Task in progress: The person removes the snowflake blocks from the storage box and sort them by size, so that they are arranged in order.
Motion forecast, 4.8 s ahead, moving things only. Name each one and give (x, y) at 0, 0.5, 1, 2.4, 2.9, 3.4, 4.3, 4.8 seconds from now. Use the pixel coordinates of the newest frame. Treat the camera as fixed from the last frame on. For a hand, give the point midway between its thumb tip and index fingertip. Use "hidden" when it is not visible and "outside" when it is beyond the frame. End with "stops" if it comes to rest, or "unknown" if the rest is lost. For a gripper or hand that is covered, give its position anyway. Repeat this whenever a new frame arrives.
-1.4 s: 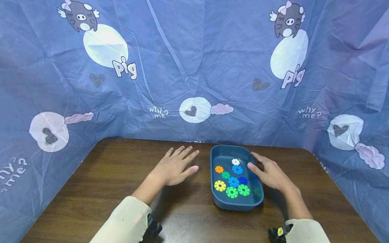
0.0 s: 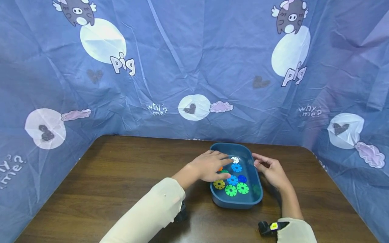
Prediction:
light blue snowflake block: (233, 180) (233, 180) (235, 180) (237, 169) (226, 147) (205, 140) (198, 149) (198, 149)
left hand: (229, 166) (233, 175) (233, 178) (235, 164) (223, 143) (203, 137) (196, 146) (196, 145)

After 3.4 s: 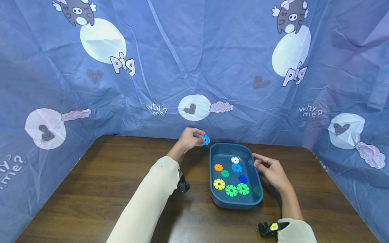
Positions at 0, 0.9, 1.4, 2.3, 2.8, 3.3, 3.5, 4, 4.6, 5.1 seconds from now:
light blue snowflake block: (205, 140) (198, 149) stops
left hand: (203, 137) (196, 146) (196, 145) (214, 143) (231, 162) (236, 181) (234, 184) stops

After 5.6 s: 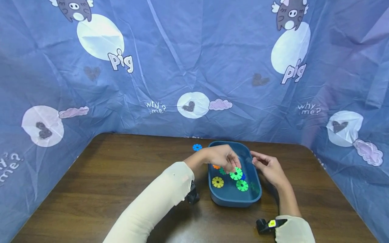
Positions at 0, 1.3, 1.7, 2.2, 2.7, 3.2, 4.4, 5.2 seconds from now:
light green snowflake block: (236, 173) (194, 138) (186, 140) (185, 145) (187, 146) (188, 147) hidden (188, 147)
left hand: (233, 168) (190, 135) (183, 138) (182, 142) (184, 143) (183, 143) (217, 142) (237, 166)

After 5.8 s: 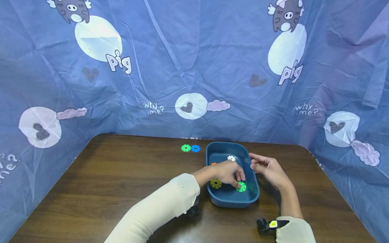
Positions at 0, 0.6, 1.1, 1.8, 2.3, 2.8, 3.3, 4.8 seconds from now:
light green snowflake block: (241, 186) (239, 188) (239, 187) (238, 185) (235, 171) (221, 145) (195, 135) (177, 146)
left hand: (238, 181) (236, 184) (235, 184) (236, 180) (232, 166) (217, 141) (193, 133) (175, 143)

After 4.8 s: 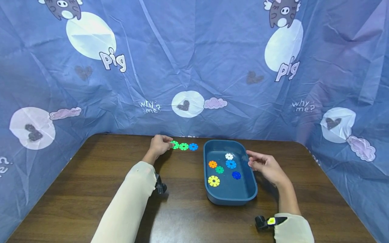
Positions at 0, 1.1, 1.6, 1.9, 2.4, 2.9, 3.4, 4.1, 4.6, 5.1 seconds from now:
left hand: (173, 142) (180, 134) (205, 136) (220, 143) (228, 156) (230, 162) (231, 161) (229, 167) (230, 167) (229, 163)

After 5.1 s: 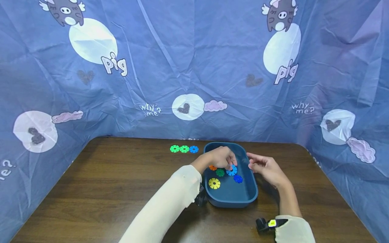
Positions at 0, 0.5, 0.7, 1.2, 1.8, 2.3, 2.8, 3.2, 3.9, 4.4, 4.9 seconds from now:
light blue snowflake block: (232, 170) (226, 160) (223, 155) (209, 148) (182, 143) (164, 143) (163, 147) (163, 147) (165, 149) stops
left hand: (229, 165) (223, 155) (220, 151) (208, 144) (181, 140) (163, 140) (160, 144) (161, 145) (162, 145) (166, 141) (183, 139)

